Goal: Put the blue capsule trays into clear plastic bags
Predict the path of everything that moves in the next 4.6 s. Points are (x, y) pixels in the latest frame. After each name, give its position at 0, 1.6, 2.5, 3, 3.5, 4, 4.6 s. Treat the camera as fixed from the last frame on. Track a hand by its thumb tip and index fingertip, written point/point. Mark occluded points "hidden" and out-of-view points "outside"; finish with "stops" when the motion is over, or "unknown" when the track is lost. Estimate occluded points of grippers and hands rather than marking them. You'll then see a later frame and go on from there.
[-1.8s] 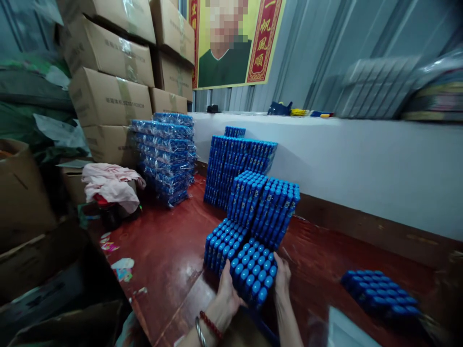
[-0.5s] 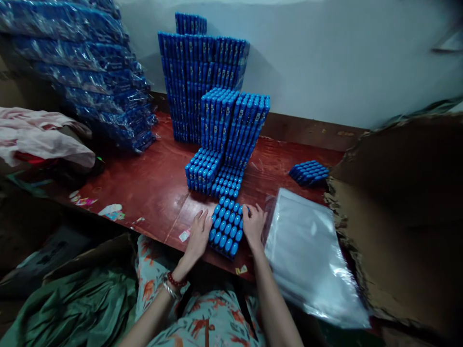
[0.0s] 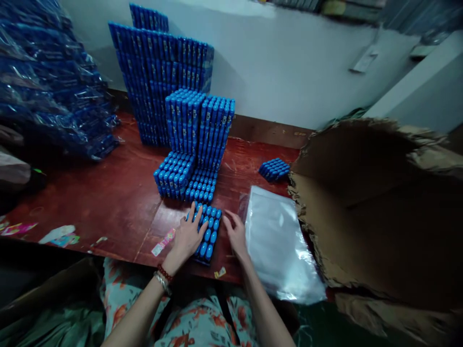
block of blue capsule trays: (205, 230) (201, 239) (201, 239) (201, 239) (199, 272) stops
blue cardboard display box: (203, 247) (199, 253) (199, 253) (199, 253) (199, 279) stops
clear plastic bag: (279, 243) (273, 249) (212, 255) (206, 185) (196, 210) (201, 203) (202, 213)
left hand: (206, 224)/(202, 209) (255, 222)/(256, 228) (197, 218)/(190, 223) (182, 201)/(184, 207) (181, 235)/(186, 236) (185, 226)/(187, 231) (180, 249)/(182, 242)
right hand: (227, 218)/(225, 211) (278, 235)/(264, 225) (243, 224)/(241, 228) (230, 201)/(227, 201) (216, 231)/(214, 237) (220, 225)/(218, 228) (223, 247)/(222, 241)

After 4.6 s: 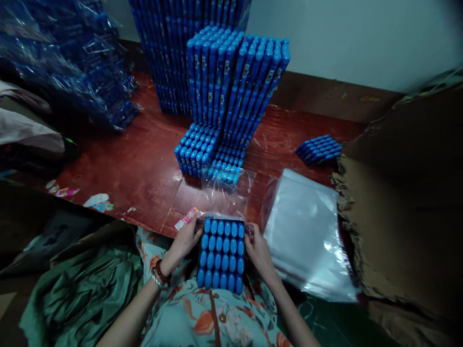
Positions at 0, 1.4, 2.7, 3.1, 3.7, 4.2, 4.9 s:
block of blue capsule trays: (221, 254) (223, 252) (225, 176) (215, 178) (217, 169) (224, 169) (219, 178)
blue cardboard display box: (221, 258) (223, 257) (224, 207) (221, 206) (221, 201) (221, 201) (225, 206)
clear plastic bag: (226, 198) (224, 246) (225, 186) (217, 192) (215, 188) (225, 184) (223, 196)
thin adhesive backing strip: hidden hidden hidden hidden (416, 148) (264, 202) (250, 202)
left hand: (202, 227)/(204, 220) (187, 299)/(190, 301) (193, 149)/(201, 153) (191, 153)/(200, 153) (175, 145)/(183, 153) (199, 177)/(205, 184) (205, 226)/(212, 227)
right hand: (246, 232)/(245, 224) (247, 298)/(246, 308) (269, 145)/(270, 136) (196, 157)/(196, 156) outside (229, 198)/(215, 174) (255, 185)/(255, 196)

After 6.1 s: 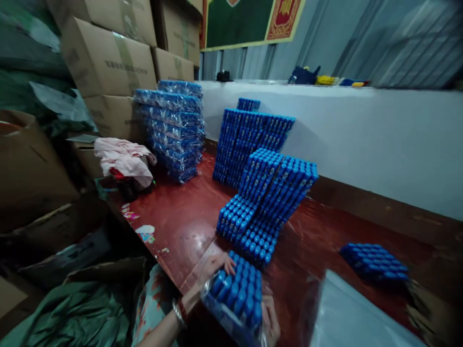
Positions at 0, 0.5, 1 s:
block of blue capsule trays: (237, 288) (214, 273) (184, 221)
blue cardboard display box: (230, 310) (211, 284) (181, 232)
clear plastic bag: (236, 297) (214, 275) (184, 223)
left hand: (225, 256)/(228, 274) (223, 306)/(237, 301) (187, 248)/(200, 229)

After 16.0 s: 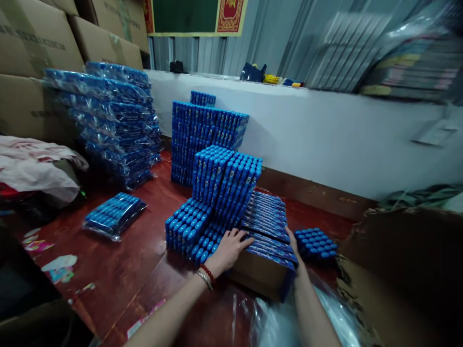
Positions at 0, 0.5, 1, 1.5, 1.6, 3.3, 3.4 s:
stack of nested blue display boxes: (263, 236) (249, 233) (243, 228) stops
blue cardboard display box: hidden hidden hidden (236, 269) (238, 287) (193, 319) (193, 319)
left hand: (238, 246)/(255, 240) (227, 242)/(243, 235) (220, 250)/(226, 230) (181, 275)/(185, 257) (163, 281)/(167, 264) unknown

